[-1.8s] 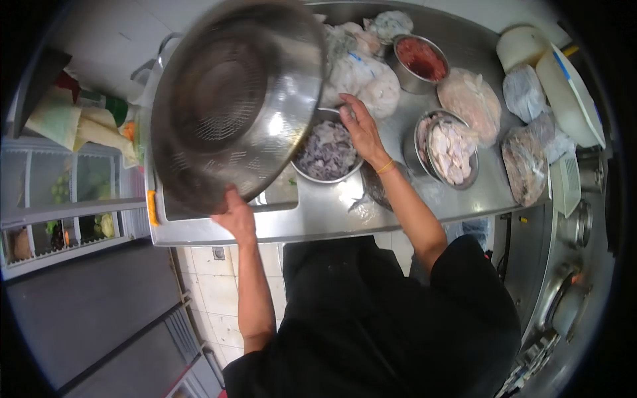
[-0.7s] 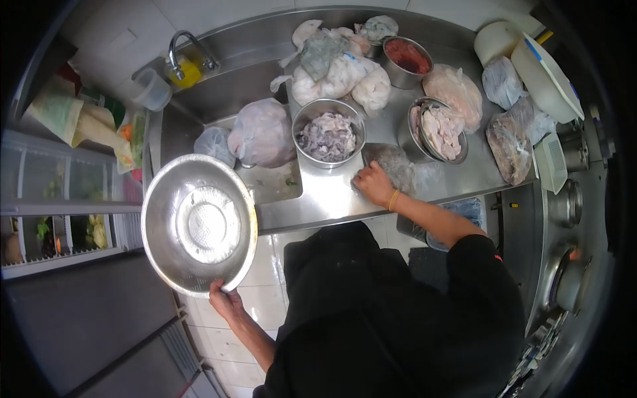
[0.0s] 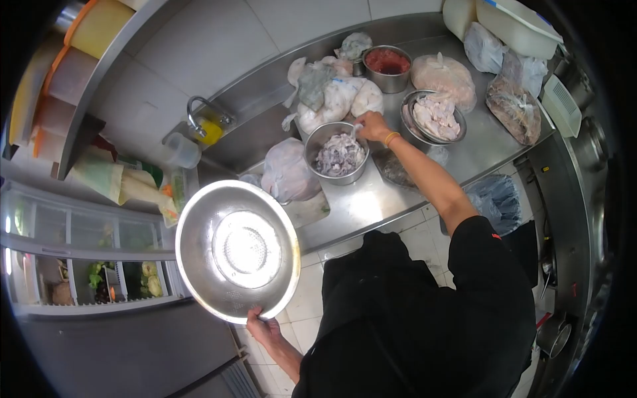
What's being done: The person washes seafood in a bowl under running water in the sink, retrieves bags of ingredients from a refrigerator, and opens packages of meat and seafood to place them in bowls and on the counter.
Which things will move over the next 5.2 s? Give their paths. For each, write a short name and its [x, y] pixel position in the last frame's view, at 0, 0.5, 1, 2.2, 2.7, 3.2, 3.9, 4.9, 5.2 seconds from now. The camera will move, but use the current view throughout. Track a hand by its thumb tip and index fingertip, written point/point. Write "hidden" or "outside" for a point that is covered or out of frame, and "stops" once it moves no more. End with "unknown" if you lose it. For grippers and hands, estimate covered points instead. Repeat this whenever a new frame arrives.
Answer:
large steel colander: [238, 252] [321, 208] [493, 259] hidden hidden hidden hidden hidden hidden
gray frozen seafood block: [395, 169] [395, 169] [395, 169] [401, 180] [407, 188] [307, 236] [289, 252] [268, 248] [271, 253]
clear plastic seafood bag: [399, 170] [399, 170] [399, 170] [402, 178] [402, 185] [302, 235] [285, 251] [260, 251] [267, 256]
left hand: [258, 308]/[254, 301] [282, 278]/[279, 265] [444, 271]/[435, 259] [419, 169]/[414, 157] [378, 164]/[382, 170] [262, 228]/[274, 243] [246, 229]/[262, 244] [228, 264]/[233, 261] [246, 263]/[241, 259]
right hand: [361, 133]/[356, 127] [406, 205]/[392, 186] [488, 299]/[486, 295] [482, 177]/[479, 180] [416, 215]/[413, 184] [304, 242]/[303, 231] [270, 241]/[262, 236] [230, 254]/[238, 253] [221, 263]/[232, 253]

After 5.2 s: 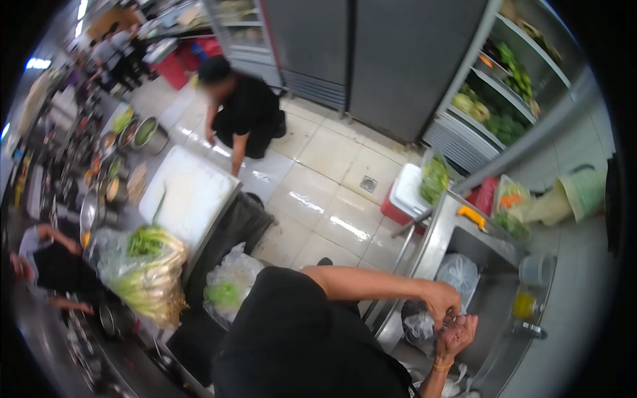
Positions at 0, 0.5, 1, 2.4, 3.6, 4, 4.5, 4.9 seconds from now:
gray frozen seafood block: [420, 323] [422, 305] [391, 302] [454, 305] [463, 315] [448, 296] [438, 305] [435, 302]
clear plastic seafood bag: [422, 323] [423, 302] [393, 301] [440, 313] [445, 320] [448, 296] [438, 305] [437, 308]
left hand: [438, 327]/[444, 320] [427, 309]/[438, 300] [393, 315]/[411, 286] [401, 311]/[413, 287] [435, 304]/[425, 285] [445, 294]/[434, 285] [434, 333]/[441, 324] [427, 339]/[436, 332]
right hand: [460, 316]/[454, 325] [445, 288]/[454, 293] [407, 294]/[416, 278] [448, 334]/[477, 344] [477, 348]/[488, 350] [458, 318]/[463, 318] [442, 324]/[441, 309] [433, 328]/[433, 316]

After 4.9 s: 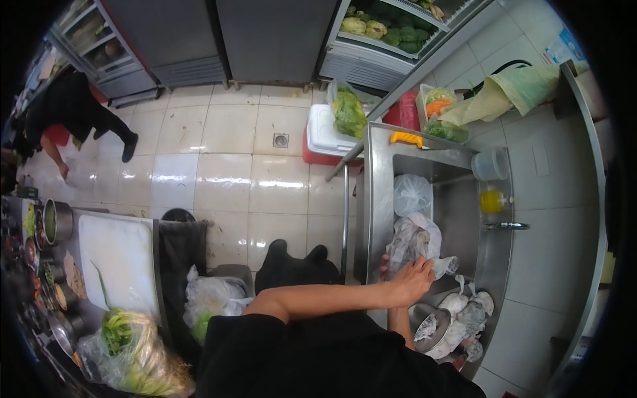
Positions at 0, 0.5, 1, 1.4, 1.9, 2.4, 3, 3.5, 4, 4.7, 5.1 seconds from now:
gray frozen seafood block: [409, 246] [413, 231] [408, 244] [404, 222] [425, 219] [448, 232] [448, 224] [448, 209] [461, 230] [460, 226] [460, 213]
clear plastic seafood bag: [414, 250] [420, 239] [406, 254] [394, 239] [405, 237] [424, 251] [449, 261] [480, 248] [470, 234] [494, 323] [455, 362]
left hand: [419, 286]/[425, 275] [408, 289]/[425, 272] [409, 243]/[403, 227] [401, 219]/[398, 211] [417, 214]/[417, 201] [449, 241]/[448, 218] [450, 213]/[448, 211] [454, 194]/[450, 192] [468, 220]/[464, 217] [466, 214]/[463, 215] [463, 203]/[460, 202]
right hand: [419, 270]/[412, 258] [413, 267]/[411, 254] [420, 241]/[423, 231] [435, 236]/[435, 243] [435, 251]/[435, 250] [430, 265]/[436, 247] [454, 266]/[460, 252] [488, 246]/[496, 243] [478, 228]/[485, 219] [498, 335]/[501, 330] [456, 376]/[459, 374]

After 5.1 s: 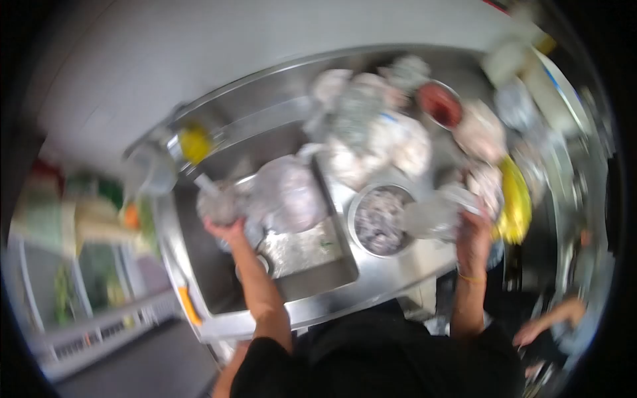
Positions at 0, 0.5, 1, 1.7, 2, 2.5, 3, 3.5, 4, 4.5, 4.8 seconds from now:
gray frozen seafood block: [222, 203] [222, 196] [238, 201] [228, 203] [229, 199] [226, 201] [217, 196] stops
clear plastic seafood bag: [438, 214] [433, 258] [435, 258] [443, 248] [436, 236] [430, 234] [447, 234] [453, 239] stops
left hand: [207, 217]/[210, 205] [211, 203]/[217, 190] [235, 201]/[220, 194] [232, 206]/[213, 199] [224, 205]/[212, 197] [209, 210]/[217, 194] [205, 205]/[210, 193] [208, 201]/[218, 188] [205, 202]/[213, 189] stops
right hand: [465, 213]/[463, 192] [444, 255]/[441, 243] [446, 256]/[443, 244] [463, 247]/[463, 230] [461, 234]/[461, 217] [454, 229]/[454, 215] [467, 233]/[469, 218] [468, 240]/[470, 227] [469, 244]/[471, 232] stops

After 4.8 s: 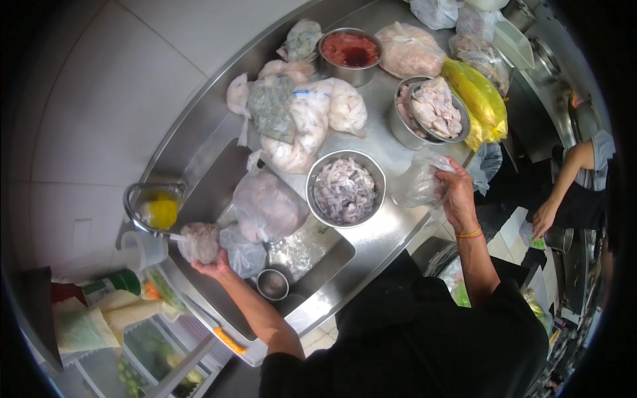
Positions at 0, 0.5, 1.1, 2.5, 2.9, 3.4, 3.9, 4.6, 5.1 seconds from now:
gray frozen seafood block: [199, 243] [200, 248] [200, 245] [228, 238] [342, 182] [359, 184] [349, 188] [348, 191] [344, 193]
clear plastic seafood bag: [421, 180] [420, 179] [410, 180] [417, 189] [417, 189] [417, 189] [405, 200] [473, 275] hidden
left hand: [193, 256]/[192, 241] [192, 262]/[192, 246] [191, 262]/[190, 245] [237, 245]/[209, 237] [345, 207]/[324, 180] [350, 207]/[339, 165] [328, 215]/[313, 212] [326, 227]/[320, 229] [330, 231]/[328, 229]
right hand: [437, 173]/[433, 158] [432, 175]/[429, 159] [418, 176]/[416, 162] [409, 184]/[405, 160] [380, 176]/[377, 165] [380, 177]/[374, 171] [409, 214]/[411, 197] [471, 279]/[484, 279] [471, 165]/[476, 156]

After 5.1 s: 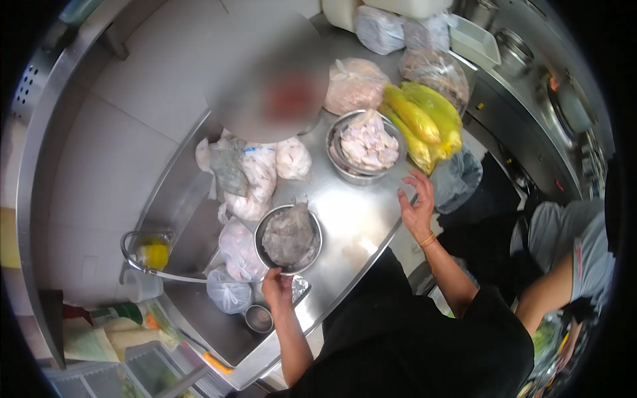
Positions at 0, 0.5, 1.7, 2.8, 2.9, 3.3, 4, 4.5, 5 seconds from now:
steel pot of squid pieces: [288, 239] [295, 240] [296, 238] [298, 49] [301, 50] [301, 59] [309, 55] stops
gray frozen seafood block: [289, 235] [293, 232] [297, 231] [301, 31] [305, 35] [307, 46] [310, 45] stops
shallow steel bowl of chicken wings: [368, 142] [359, 133] [367, 144] stops
left hand: [278, 268]/[277, 267] [296, 270]/[292, 270] [297, 270]/[292, 267] [285, 63]/[280, 63] [289, 63]/[284, 64] [290, 72]/[291, 72] [332, 195]/[332, 193] [355, 168]/[352, 172] [358, 166]/[353, 170]
right hand: [404, 193]/[407, 183] [335, 118]/[333, 110] [411, 177]/[411, 166] [409, 144]/[402, 120] [409, 142]/[402, 118] [407, 145]/[401, 118] [422, 132]/[429, 105] [421, 136]/[429, 107] [420, 137]/[429, 109]

